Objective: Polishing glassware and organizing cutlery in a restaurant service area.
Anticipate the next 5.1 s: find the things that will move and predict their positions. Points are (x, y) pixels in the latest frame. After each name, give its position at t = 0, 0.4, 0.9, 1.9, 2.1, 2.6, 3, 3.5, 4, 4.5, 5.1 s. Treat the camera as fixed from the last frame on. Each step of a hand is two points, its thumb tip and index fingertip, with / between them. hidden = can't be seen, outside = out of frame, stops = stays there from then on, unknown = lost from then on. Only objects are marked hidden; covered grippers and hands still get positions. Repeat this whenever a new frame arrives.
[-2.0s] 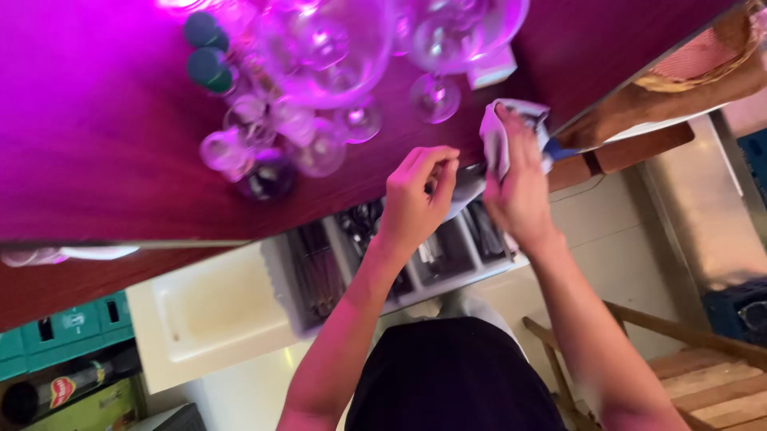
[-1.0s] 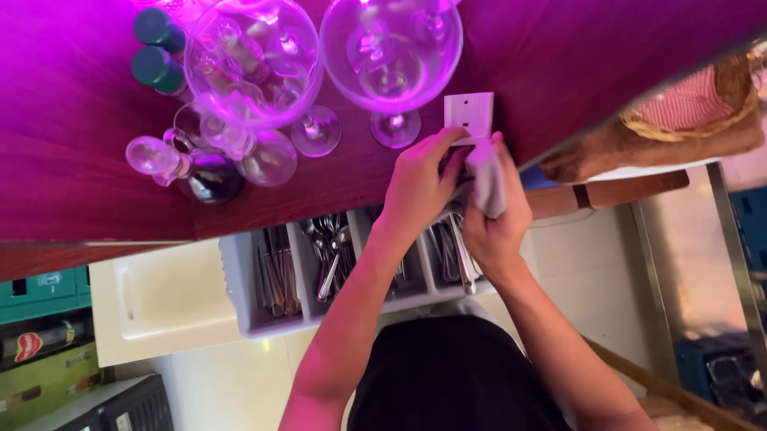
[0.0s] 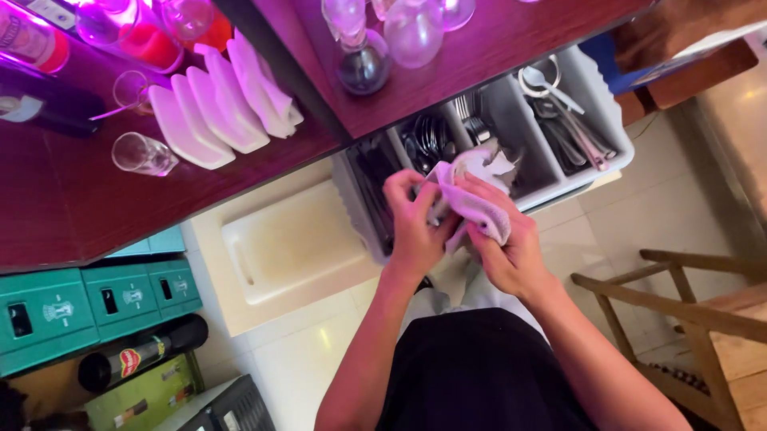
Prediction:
grey polishing cloth: (477, 198) (496, 206) (599, 168) (729, 119) (688, 155) (663, 148) (561, 180) (461, 223) (421, 219) (533, 170) (553, 208)
white plastic remote holder: (434, 198) (456, 197) (556, 158) (669, 136) (621, 144) (559, 159) (488, 185) (403, 215) (372, 222) (438, 209) hidden
left hand: (459, 209)/(439, 193) (485, 228)/(491, 201) (582, 178)/(594, 153) (640, 126)/(652, 116) (626, 122)/(622, 125) (549, 142)/(559, 145) (473, 179)/(484, 184) (391, 196)/(407, 206) (360, 201)/(374, 207) (408, 183)/(433, 189) (525, 146)/(537, 151)
right hand: (470, 226)/(458, 194) (479, 221)/(475, 185) (575, 185)/(571, 156) outside/(766, 81) (701, 164)/(675, 133) (667, 169)/(637, 142) (564, 189)/(536, 171) (457, 238)/(430, 214) (412, 241)/(398, 222) (609, 138)/(555, 118) (645, 147)/(583, 148)

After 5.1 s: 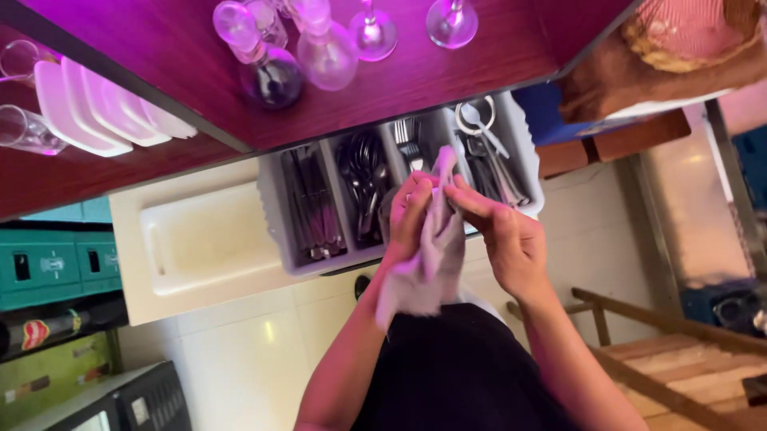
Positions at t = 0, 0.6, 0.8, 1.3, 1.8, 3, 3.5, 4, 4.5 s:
grey polishing cloth: (431, 249) (429, 257) (408, 262) (332, 286) (371, 258) (412, 228) (327, 245) (330, 243) (444, 209)
white plastic remote holder: hidden hidden hidden (320, 264) (302, 267) (387, 220) (300, 242) (310, 243) (423, 209)
left hand: (424, 184)/(436, 191) (413, 203)/(427, 214) (394, 215)/(402, 232) (307, 239)/(324, 249) (267, 230)/(297, 242) (411, 237)/(396, 207) (328, 262)/(307, 229) (333, 272)/(317, 234) (444, 235)/(438, 199)
right hand: (503, 209)/(458, 199) (439, 248)/(425, 209) (416, 237)/(406, 226) (352, 246)/(352, 248) (407, 218)/(402, 200) (408, 227)/(390, 186) (319, 247)/(323, 239) (328, 248)/(327, 247) (464, 198)/(427, 198)

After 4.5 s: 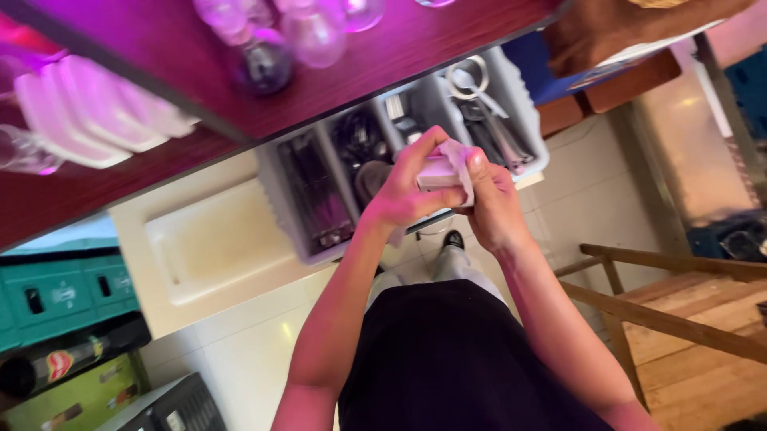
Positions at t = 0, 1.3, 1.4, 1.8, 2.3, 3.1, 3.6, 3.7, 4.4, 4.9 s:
grey polishing cloth: (459, 170) (358, 188) (356, 198) (361, 189) (390, 215) (461, 200) (442, 182) (439, 182) (412, 177) (392, 171)
white plastic remote holder: (439, 172) (323, 206) (314, 212) (331, 237) (328, 243) (441, 166) (524, 131) (519, 136) (463, 173) (408, 199)
left hand: (464, 196)/(453, 160) (344, 217)/(337, 191) (325, 219)/(327, 195) (336, 240)/(337, 220) (293, 227)/(325, 218) (452, 158)/(441, 136) (523, 133)/(509, 110) (506, 143)/(502, 120) (420, 172)/(448, 158) (370, 198)/(397, 182)
right hand: (479, 155)/(440, 163) (362, 185)/(347, 206) (355, 203)/(337, 206) (378, 195)/(363, 215) (436, 204)/(411, 205) (463, 185)/(470, 170) (545, 147)/(507, 126) (542, 148)/(501, 132) (490, 168)/(452, 160) (428, 192)/(398, 190)

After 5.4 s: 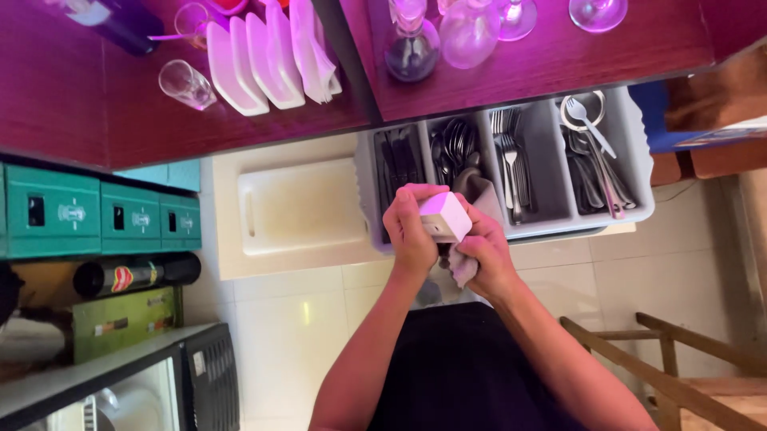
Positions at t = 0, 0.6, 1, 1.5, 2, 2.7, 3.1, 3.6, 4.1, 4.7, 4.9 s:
grey polishing cloth: (464, 261) (461, 197) (466, 207) (478, 214) (526, 214) (470, 214) (490, 206) (490, 199) (502, 188) (467, 200) (459, 200)
white plastic remote holder: (445, 217) (519, 205) (577, 173) (599, 203) (536, 207) (428, 213) (440, 202) (472, 181) (484, 174) (439, 176) (430, 183)
left hand: (401, 192)/(438, 194) (507, 191)/(510, 187) (576, 155)/(572, 152) (606, 179)/(610, 176) (539, 184)/(532, 180) (440, 196)/(436, 191) (452, 186)/(447, 174) (492, 168)/(491, 167) (505, 156)/(503, 161) (454, 155)/(458, 164) (449, 170)/(450, 173)
right hand: (461, 243)/(444, 199) (547, 202)/(515, 193) (618, 163)/(598, 163) (644, 142)/(609, 147) (551, 173)/(539, 168) (468, 195)/(460, 192) (507, 192)/(497, 187) (506, 213)/(521, 153) (561, 203)/(530, 141) (507, 216)/(487, 161) (485, 209)/(463, 164)

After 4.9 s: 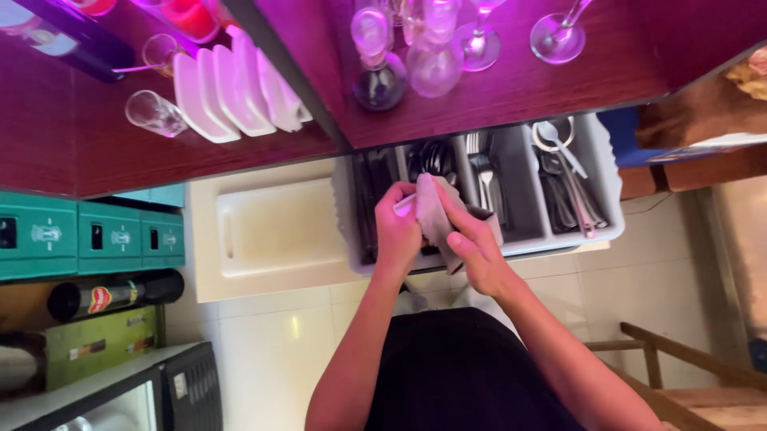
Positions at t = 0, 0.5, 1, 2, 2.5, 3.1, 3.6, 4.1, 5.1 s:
grey polishing cloth: (436, 219) (447, 223) (465, 262) (436, 234) stops
white plastic remote holder: (405, 205) (389, 218) (472, 206) (517, 222) (608, 378) outside outside outside outside
left hand: (423, 192)/(425, 195) (396, 219)/(384, 194) (483, 229)/(459, 179) (491, 227)/(520, 181) (587, 359)/(627, 345) outside outside outside outside
right hand: (455, 235)/(435, 187) (468, 221)/(469, 194) (485, 229)/(495, 184) (525, 249)/(534, 248) (579, 399)/(615, 403) outside outside outside outside

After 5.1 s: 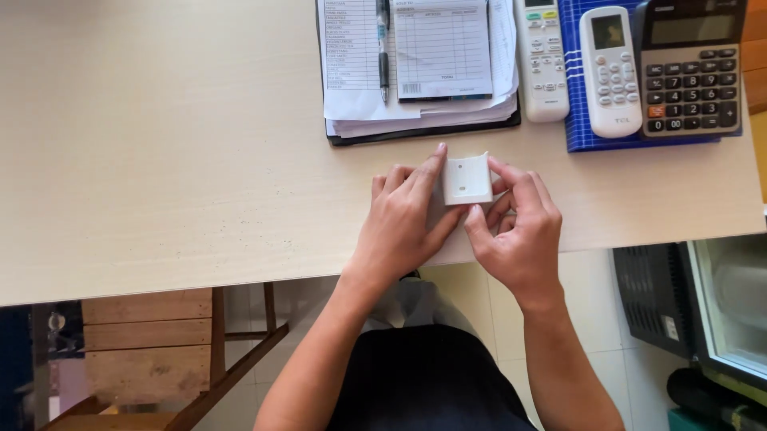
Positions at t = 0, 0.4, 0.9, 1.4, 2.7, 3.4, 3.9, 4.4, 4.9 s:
left hand: (463, 214)/(438, 146) (429, 216)/(386, 144) (212, 414)/(192, 406) outside outside outside outside outside outside
right hand: (475, 205)/(488, 160) (480, 209)/(500, 186) (256, 383)/(250, 382) outside outside outside outside outside outside

